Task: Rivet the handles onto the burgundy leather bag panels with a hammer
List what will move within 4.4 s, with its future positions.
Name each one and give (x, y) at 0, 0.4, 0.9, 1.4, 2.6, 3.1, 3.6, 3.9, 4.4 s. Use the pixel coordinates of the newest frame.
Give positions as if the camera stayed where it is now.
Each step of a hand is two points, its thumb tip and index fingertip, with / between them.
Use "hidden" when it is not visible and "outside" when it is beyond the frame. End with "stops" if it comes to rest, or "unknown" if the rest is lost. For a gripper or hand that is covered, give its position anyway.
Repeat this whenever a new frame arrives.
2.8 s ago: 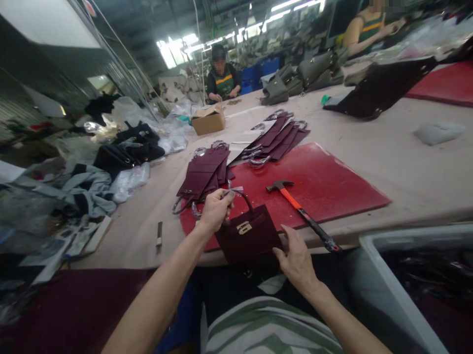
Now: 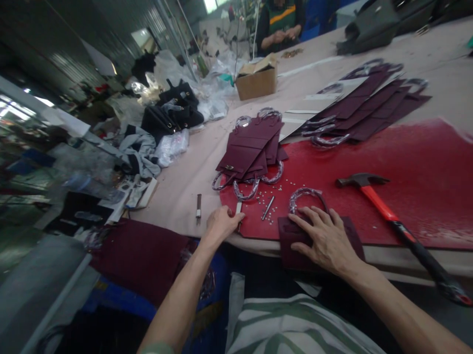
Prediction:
claw hammer with red and black handle: (393, 222) (393, 222) (393, 222) (393, 222) (393, 222) (393, 222) (404, 230) (417, 239) (399, 245)
flat metal punch with wide pronged head: (238, 213) (241, 215) (271, 220) (289, 221) (288, 213) (298, 220) (294, 225) stops
left hand: (240, 213)/(231, 217) (238, 217)/(234, 219) (265, 226)/(263, 221) (280, 229)/(280, 223) (282, 229)/(286, 225) (288, 230)/(293, 225) stops
right hand: (295, 240)/(290, 216) (294, 242)/(290, 217) (293, 243)/(290, 216) (292, 245)/(290, 217) (292, 244)/(290, 216) (333, 224)/(332, 205) unknown

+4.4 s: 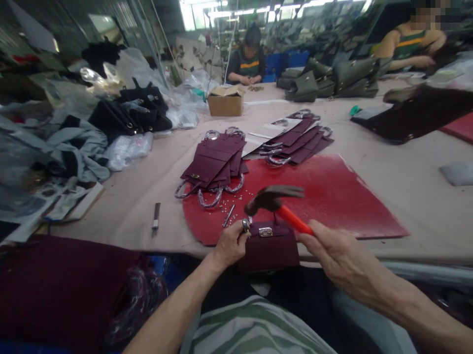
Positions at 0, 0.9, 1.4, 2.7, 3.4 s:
claw hammer with red and black handle: (312, 234) (329, 229) (329, 229) (329, 229) (343, 246)
flat metal punch with wide pronged head: (245, 225) (238, 230) (270, 225) (278, 226) (285, 224)
left hand: (246, 233)/(251, 229) (245, 233)/(246, 229) (281, 229)/(281, 225) (285, 230)/(289, 226) (287, 231)/(292, 227)
right hand: (299, 233)/(308, 244) (283, 245)/(282, 223) (283, 243)/(282, 222) (286, 242)/(284, 222) (328, 231)/(332, 237)

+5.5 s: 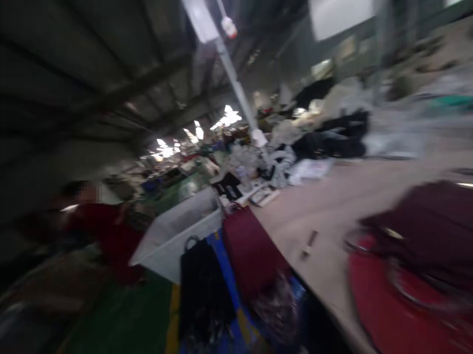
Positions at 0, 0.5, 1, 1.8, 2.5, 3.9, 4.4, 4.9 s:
flat metal punch with wide pronged head: hidden (330, 246) (334, 266) stops
flat metal punch with narrow head: (310, 245) (310, 245) (310, 245) (310, 245) (310, 245) (312, 243) (373, 302) outside

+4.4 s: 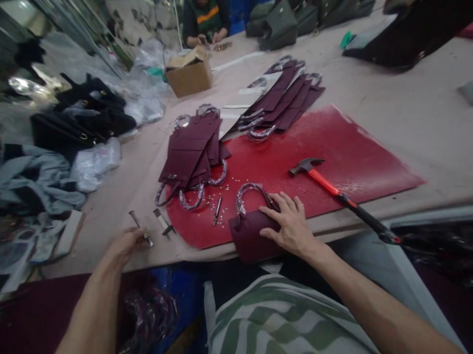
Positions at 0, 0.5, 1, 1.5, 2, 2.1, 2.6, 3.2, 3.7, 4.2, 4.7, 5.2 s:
claw hammer with red and black handle: (339, 196) (339, 196) (339, 196) (339, 196) (339, 196) (339, 196) (346, 223) (327, 241) (324, 198) stops
flat metal punch with narrow head: (182, 221) (238, 218) (236, 222) (244, 224) (249, 221) (251, 219) (257, 217) (255, 219) (253, 220) (245, 222) (241, 226) (249, 224)
right hand: (261, 229)/(260, 208) (261, 229)/(259, 207) (261, 229)/(260, 207) (261, 229)/(260, 208) (276, 215)/(271, 198) (298, 199)/(297, 185) (324, 202)/(333, 210) (333, 242)/(342, 254) (312, 195)/(310, 189) (265, 229)/(258, 209) stops

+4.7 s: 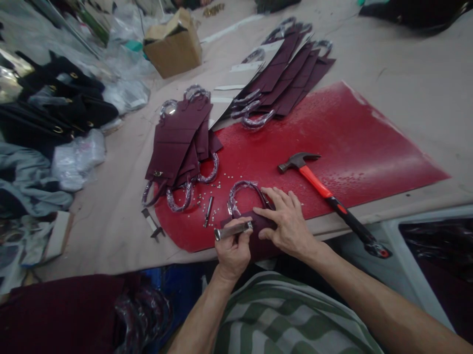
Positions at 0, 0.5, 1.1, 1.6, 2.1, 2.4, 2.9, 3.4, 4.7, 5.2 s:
claw hammer with red and black handle: (330, 199) (330, 199) (335, 200) (391, 217) (355, 258) (338, 195) (331, 194) stops
flat metal punch with narrow head: (234, 230) (242, 228) (248, 218) (254, 212) (257, 221) (259, 215) (231, 212) hidden (129, 228) (129, 228)
thin metal rod punch: (208, 211) (208, 211) (208, 211) (208, 211) (208, 211) (208, 211) (208, 211) (208, 211) (233, 213) (243, 222)
left hand: (247, 228)/(249, 221) (252, 226)/(256, 220) (255, 226)/(259, 222) (256, 226)/(260, 223) (257, 226)/(260, 223) (257, 227)/(260, 222) (244, 223)/(244, 217) unknown
right hand: (261, 230)/(253, 210) (261, 230)/(253, 210) (326, 196)/(329, 188) (355, 222)/(358, 236) (343, 281)/(364, 287) (329, 196)/(335, 207) (260, 229)/(252, 208) stops

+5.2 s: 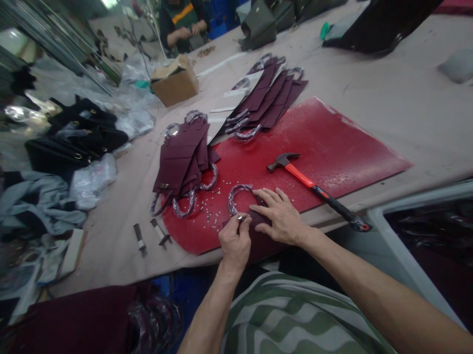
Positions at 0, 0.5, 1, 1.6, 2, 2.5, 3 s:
claw hammer with red and black handle: (316, 189) (316, 189) (316, 189) (319, 193) (348, 218) (317, 195) (315, 189)
thin metal rod punch: (242, 218) (241, 215) (245, 216) (248, 215) (250, 215) (252, 217) (218, 219)
left hand: (247, 216)/(248, 215) (245, 214)/(247, 215) (250, 216)/(255, 218) (251, 218)/(256, 218) (251, 218)/(256, 217) (251, 219)/(256, 217) (222, 216)/(228, 216)
right hand: (257, 227)/(250, 207) (257, 227)/(251, 207) (281, 201)/(278, 187) (304, 194)/(315, 208) (311, 228)/(322, 232) (307, 192)/(313, 199) (261, 219)/(251, 205)

